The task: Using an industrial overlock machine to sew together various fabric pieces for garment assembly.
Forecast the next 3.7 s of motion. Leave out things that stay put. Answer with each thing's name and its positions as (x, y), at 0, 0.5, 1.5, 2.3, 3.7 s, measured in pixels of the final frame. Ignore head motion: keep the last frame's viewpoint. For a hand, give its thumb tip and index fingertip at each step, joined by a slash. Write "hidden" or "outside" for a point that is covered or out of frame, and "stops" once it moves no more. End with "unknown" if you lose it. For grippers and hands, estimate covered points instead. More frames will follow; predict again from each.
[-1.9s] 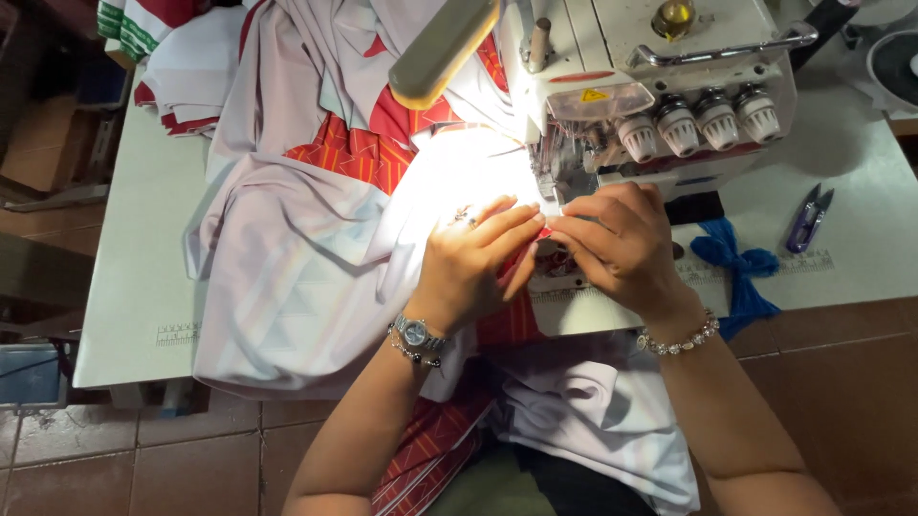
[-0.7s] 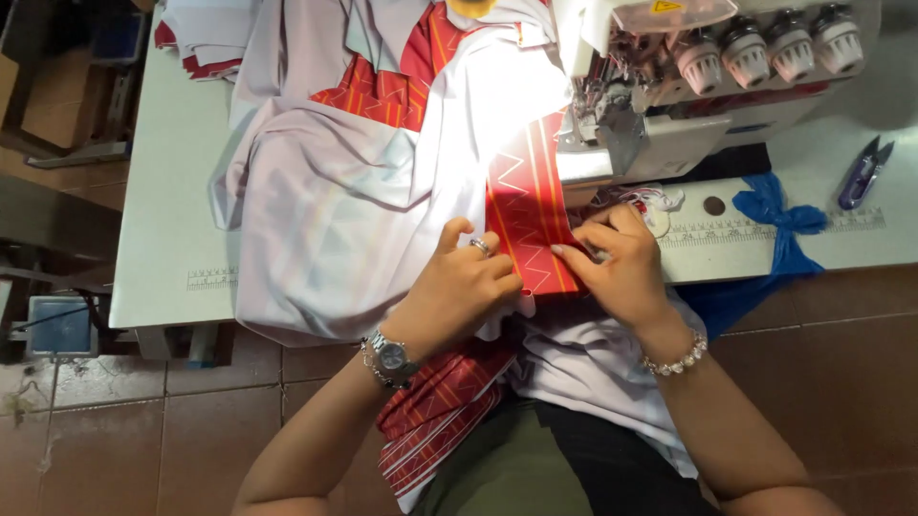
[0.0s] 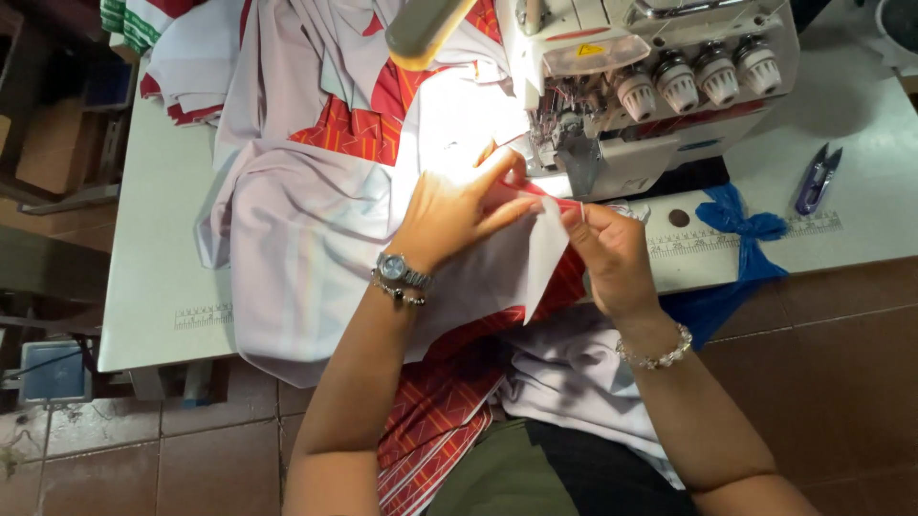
left hand: (538, 209)/(526, 178) (524, 197)/(517, 157) (527, 185)/(504, 187) (528, 150)/(496, 156) (543, 284)/(556, 273)
right hand: (561, 219)/(553, 230) (542, 243)/(550, 249) (555, 257)/(557, 275) (559, 223)/(564, 252) (580, 268)/(568, 279)

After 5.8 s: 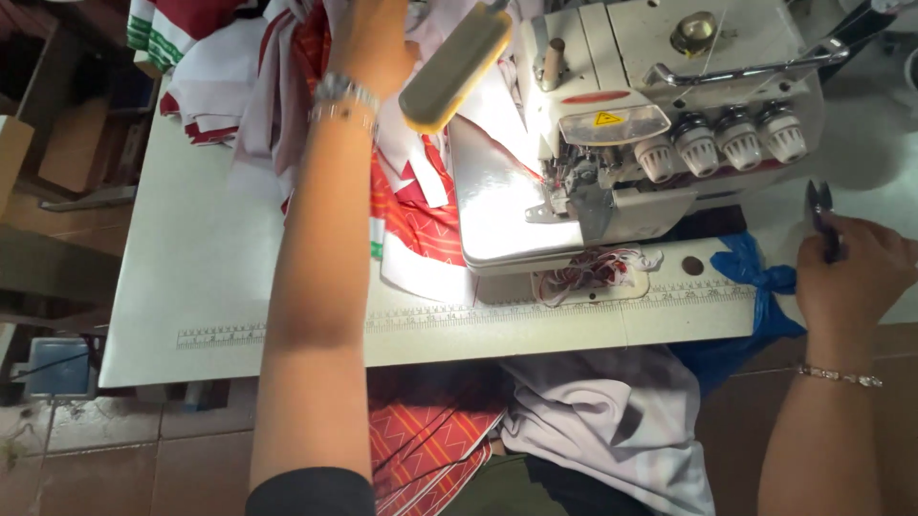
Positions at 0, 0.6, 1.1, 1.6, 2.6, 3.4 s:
white and red patterned jersey: (387, 143) (382, 29) (426, 81) stops
red zigzag-patterned fabric panel: hidden (426, 429) (426, 429) (422, 412) (353, 507) (379, 260)
left hand: (399, 44)/outside (420, 79)/(404, 36) (403, 384)/(414, 393) (316, 346)/(323, 333) (180, 365)/(177, 372) (571, 302)/(570, 226)

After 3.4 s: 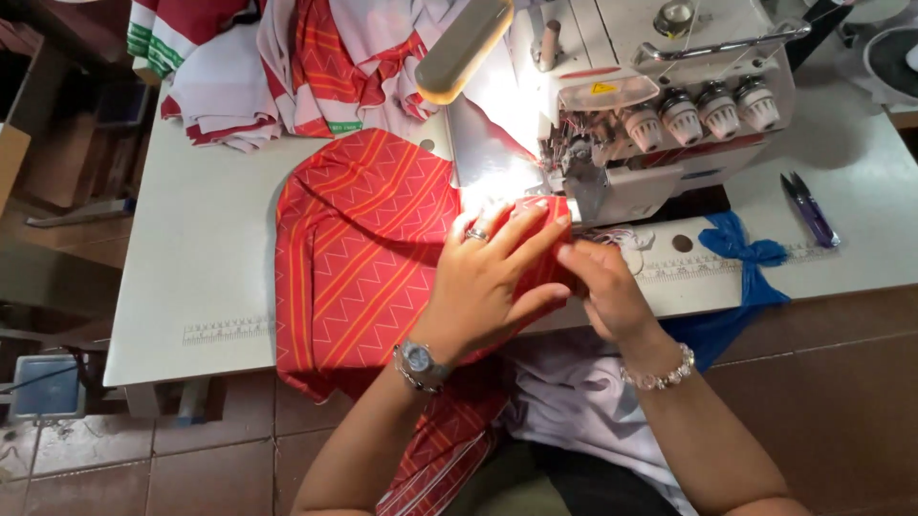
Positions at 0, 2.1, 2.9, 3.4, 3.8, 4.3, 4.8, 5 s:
red zigzag-patterned fabric panel: (380, 258) (414, 156) stops
white fabric panel with printed face: (581, 401) (328, 226) (352, 274) stops
left hand: (565, 292)/(562, 220) (27, 0)/(31, 15) (534, 203)/(532, 188) (533, 189)/(526, 189) (539, 205)/(534, 201) (544, 199)/(536, 190) (536, 187)/(530, 187) (535, 187)/(529, 187)
right hand: (556, 254)/(559, 280) (643, 289)/(637, 272) (569, 277)/(576, 260) (572, 284)/(568, 285) (571, 283)/(575, 272) (575, 286)/(576, 270) (569, 290)/(569, 285) (570, 292)/(569, 290)

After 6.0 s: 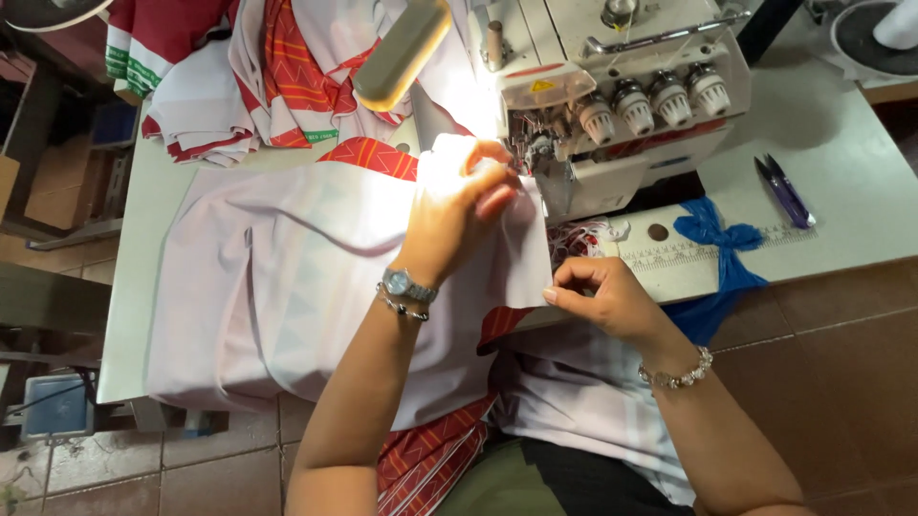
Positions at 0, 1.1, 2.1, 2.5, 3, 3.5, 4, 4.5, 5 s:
red zigzag-patterned fabric panel: (373, 158) (365, 143) (367, 157) (372, 157) (367, 156) (357, 149) (344, 153) (353, 158) (359, 160)
white fabric panel with printed face: (323, 280) (321, 264) (330, 265) (333, 266) (326, 270) (321, 260) (309, 271) (321, 271) (324, 271)
left hand: (511, 190)/(511, 187) (527, 231)/(522, 184) (533, 275)/(541, 266) (531, 272)/(539, 264) (526, 274)/(539, 269) (511, 212)/(516, 197) (497, 165)/(450, 90) (499, 315)/(515, 307) (533, 344)/(537, 349)
right hand: (547, 298)/(553, 303) (550, 290)/(555, 302) (551, 266)/(559, 281) (565, 263)/(559, 249) (552, 273)/(544, 276) (524, 209)/(527, 200) (513, 292)/(530, 295) (536, 306)/(534, 299) (549, 306)/(546, 303)

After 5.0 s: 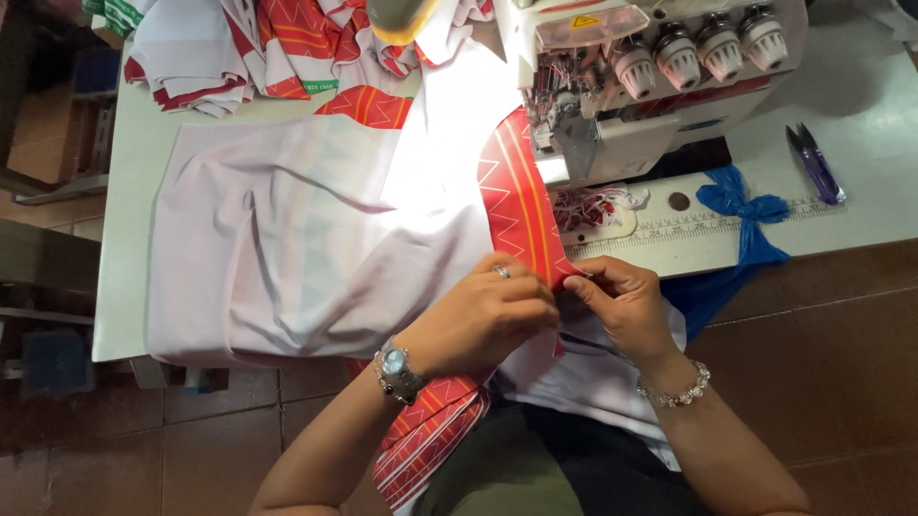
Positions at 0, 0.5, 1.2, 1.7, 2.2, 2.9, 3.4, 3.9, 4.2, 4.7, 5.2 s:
red zigzag-patterned fabric panel: (367, 107) (367, 107) (367, 101) (368, 97) (370, 98) (365, 97) (367, 102) (367, 98) (360, 95) (352, 97) (347, 97)
white fabric panel with printed face: (327, 232) (321, 246) (323, 227) (325, 225) (328, 223) (319, 216) (335, 228) (330, 228) (324, 219) (282, 221) (282, 223)
left hand: (548, 316)/(552, 320) (545, 188)/(522, 170) (509, 182)/(518, 151) (513, 189)/(507, 180) (518, 170)/(515, 164) (515, 139)/(511, 124) (542, 266)/(551, 264) (542, 269)/(547, 268) (533, 225)/(541, 217) (508, 157)/(501, 106) (433, 267)/(385, 167)
right hand: (564, 276)/(561, 273) (532, 226)/(546, 228) (549, 234)/(554, 257) (554, 232)/(559, 263) (548, 232)/(555, 257) (554, 204)/(563, 232) (576, 239)/(558, 224) (575, 264)/(567, 266) (559, 214)/(555, 218) (568, 176)/(570, 161) (668, 210)/(662, 209)

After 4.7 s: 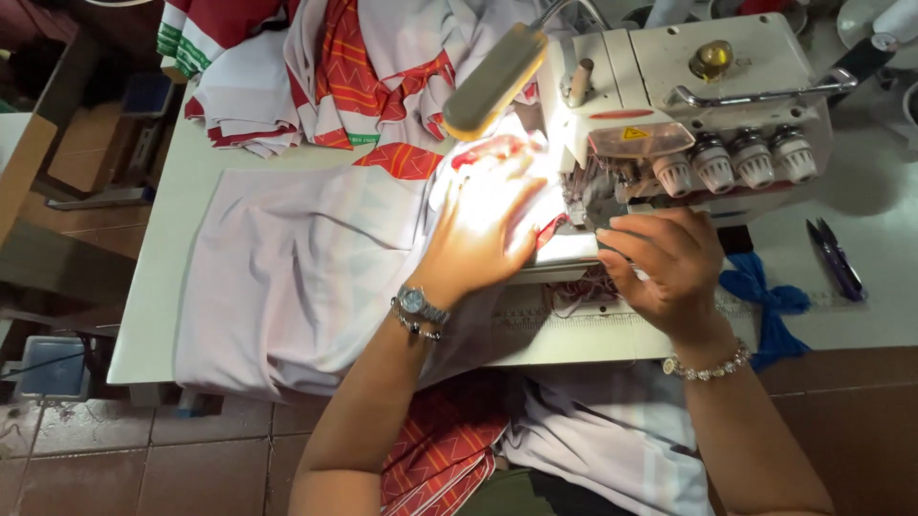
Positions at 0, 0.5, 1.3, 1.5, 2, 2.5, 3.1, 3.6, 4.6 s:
white fabric panel with printed face: (333, 275) (326, 273) (352, 253) stops
red zigzag-patterned fabric panel: (442, 430) (442, 430) (442, 430) (429, 440) (431, 439) (431, 482) (405, 297) (382, 261) (394, 258)
white fabric panel: (610, 430) (610, 430) (610, 430) (610, 430) (610, 430) (610, 430) (610, 430) (610, 430) (640, 440)
left hand: (541, 227)/(539, 181) (456, 322)/(422, 223) (415, 404)/(413, 409) (376, 394)/(381, 396) (436, 451)/(431, 432) (379, 444)/(376, 413) (416, 162)/(428, 154) (566, 295)/(572, 242) (588, 404)/(618, 394)
right hand: (600, 253)/(601, 238) (691, 291)/(685, 289) (515, 404)/(515, 414) (481, 409)/(481, 412) (484, 430)/(489, 426) (570, 483)/(572, 446) (553, 282)/(546, 299) (567, 336)/(564, 302) (686, 390)/(695, 390)

